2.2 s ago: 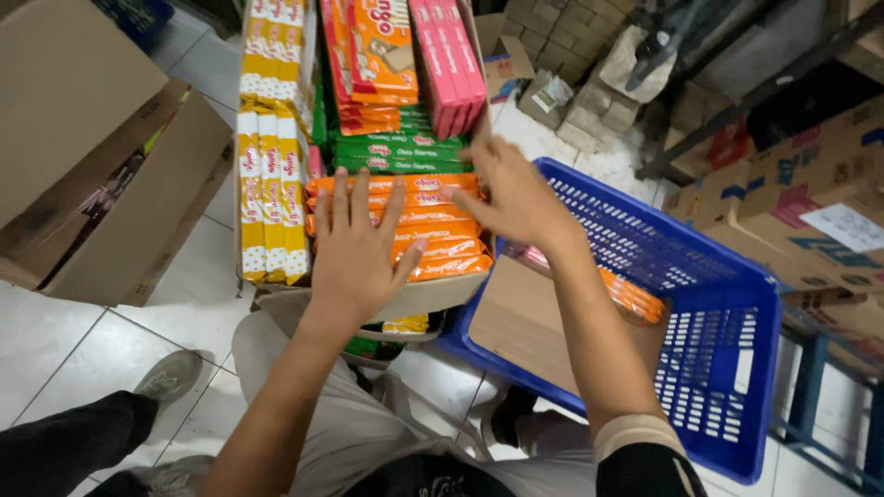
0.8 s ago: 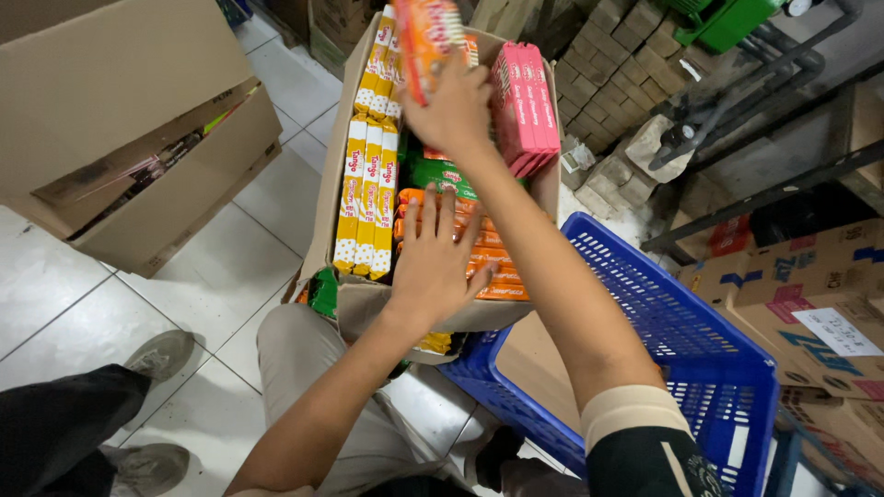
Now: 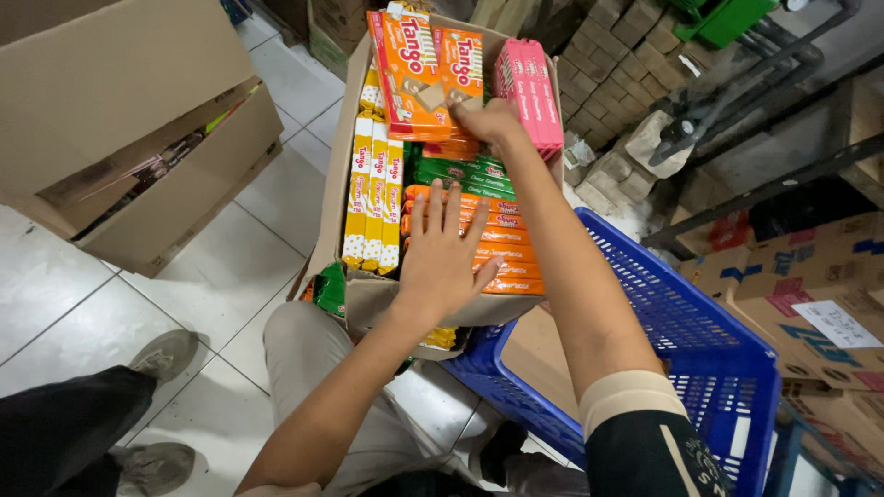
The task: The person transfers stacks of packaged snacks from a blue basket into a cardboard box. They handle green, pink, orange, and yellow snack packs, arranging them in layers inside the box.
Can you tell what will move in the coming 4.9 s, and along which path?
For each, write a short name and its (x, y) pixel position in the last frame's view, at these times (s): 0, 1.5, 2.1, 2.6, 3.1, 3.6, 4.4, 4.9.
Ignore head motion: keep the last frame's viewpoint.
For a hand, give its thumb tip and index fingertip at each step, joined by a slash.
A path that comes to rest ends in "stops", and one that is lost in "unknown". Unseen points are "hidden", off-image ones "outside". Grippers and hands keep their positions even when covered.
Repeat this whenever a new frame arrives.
orange Tango wafer stack: (459, 86) (468, 160) (465, 160) (464, 163) (468, 182) (485, 179) stops
left hand: (503, 266)/(485, 212) (505, 266)/(487, 211) (507, 266)/(483, 215) (507, 267)/(483, 208) (509, 271)/(494, 214) (527, 271)/(513, 217) (533, 271)/(522, 222) (526, 271)/(509, 218)
right hand: (449, 116)/(480, 121) (505, 203)/(494, 141) (474, 195)/(475, 150) (475, 197)/(461, 153) (485, 181)/(475, 157) (625, 331)/(639, 322) (630, 352)/(639, 346) (659, 365)/(682, 352)

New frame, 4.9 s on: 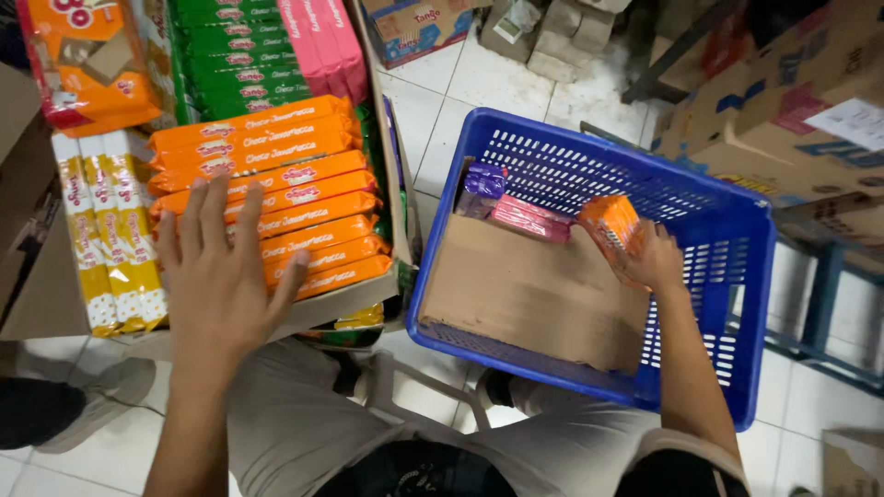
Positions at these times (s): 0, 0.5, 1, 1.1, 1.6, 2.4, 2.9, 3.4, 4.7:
orange Tango wafer stack: (615, 235) (269, 18) (91, 31) (95, 32) outside (464, 129) (478, 177) (487, 216) (223, 37)
pink Tango wafer stack: (325, 44) (325, 44) (325, 44) (325, 44) (315, 29) (297, 4) outside outside outside
left hand: (305, 258)/(258, 197) (288, 264)/(234, 198) (286, 266)/(231, 202) (289, 266)/(232, 201) (303, 265)/(244, 201) (252, 33)/(333, 4) (265, 51)/outside (253, 17)/outside (304, 205)/(240, 130)
right hand: (615, 257)/(641, 233) (329, 112)/outside (169, 89)/outside (173, 89)/outside (152, 58)/outside (471, 205)/(542, 112) (480, 252)/(551, 166) (493, 281)/(552, 206) (247, 80)/(159, 12)

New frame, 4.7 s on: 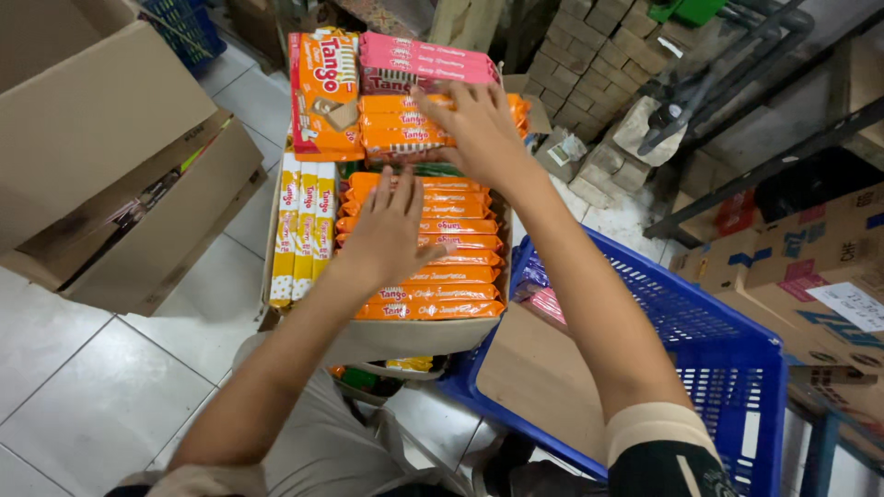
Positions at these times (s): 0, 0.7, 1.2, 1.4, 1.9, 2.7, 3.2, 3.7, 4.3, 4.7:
orange Tango wafer stack: (435, 124) (420, 156) stops
pink Tango wafer stack: (548, 305) (548, 305) (548, 305) (548, 305) (574, 312) (628, 312) (448, 89) (413, 112) (417, 116) (418, 118)
left hand: (456, 251)/(421, 186) (447, 261)/(416, 210) (450, 225)/(420, 174) (458, 222)/(425, 174) (470, 224)/(436, 177) (455, 230)/(418, 182) (449, 232)/(412, 186) (449, 230)/(413, 187) stops
right hand: (440, 155)/(414, 102) (410, 173)/(398, 141) (455, 149)/(440, 132) (609, 216)/(609, 204) (557, 330)/(573, 295) (625, 334)/(639, 303) (456, 132)/(435, 82) (425, 144)/(400, 104) (411, 123)/(415, 109) (417, 111)/(418, 110)

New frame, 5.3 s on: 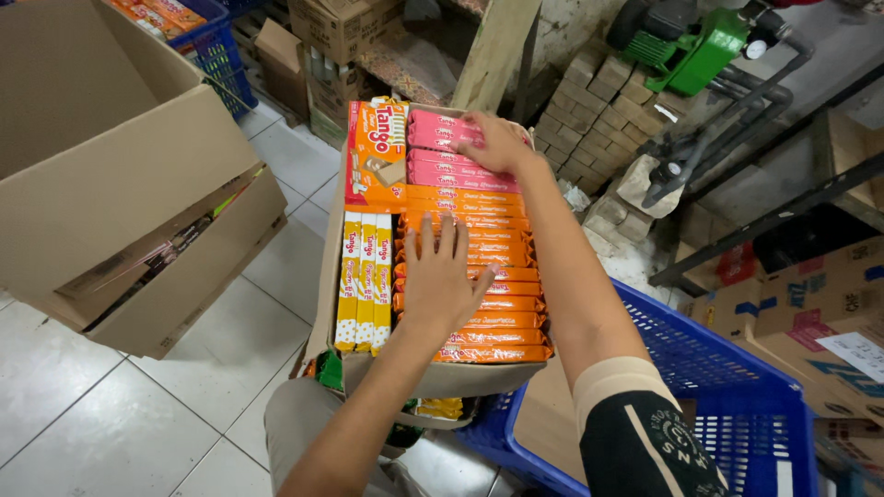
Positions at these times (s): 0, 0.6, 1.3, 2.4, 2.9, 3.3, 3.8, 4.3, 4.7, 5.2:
purple Tango wafer stack: (560, 316) (560, 316) (560, 316) (581, 350) (665, 360) (475, 390) (446, 416) (466, 251) (467, 241) (467, 241)
left hand: (499, 273)/(462, 235) (499, 274)/(463, 236) (491, 270)/(463, 225) (491, 267)/(461, 226) (536, 291)/(526, 246) (419, 358)/(399, 317) (484, 338)/(465, 300) (426, 305)/(426, 232) (433, 284)/(417, 218) (388, 176)/(349, 168)
right hand: (453, 152)/(458, 125) (446, 121)/(456, 141) (654, 249)/(642, 254) (594, 377)/(610, 346) (702, 433)/(753, 457) outside/(562, 453) (508, 407)/(500, 364) (498, 279)/(487, 284) (578, 383)/(520, 354) (573, 410)/(566, 406)

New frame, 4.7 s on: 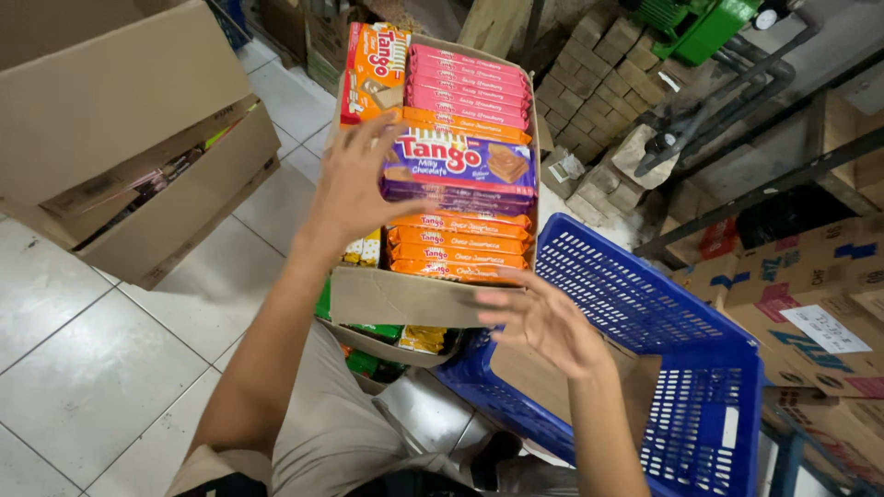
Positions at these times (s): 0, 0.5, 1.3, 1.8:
orange Tango wafer stack: (376, 73) (376, 69) (465, 162) (469, 149)
left hand: (421, 204)/(410, 136) (384, 103)/(344, 92) (505, 221)/(447, 166) (409, 160)/(391, 135)
right hand: (550, 301)/(500, 278) (546, 348)/(540, 345) (487, 252)/(547, 178) (505, 196)/(509, 144)

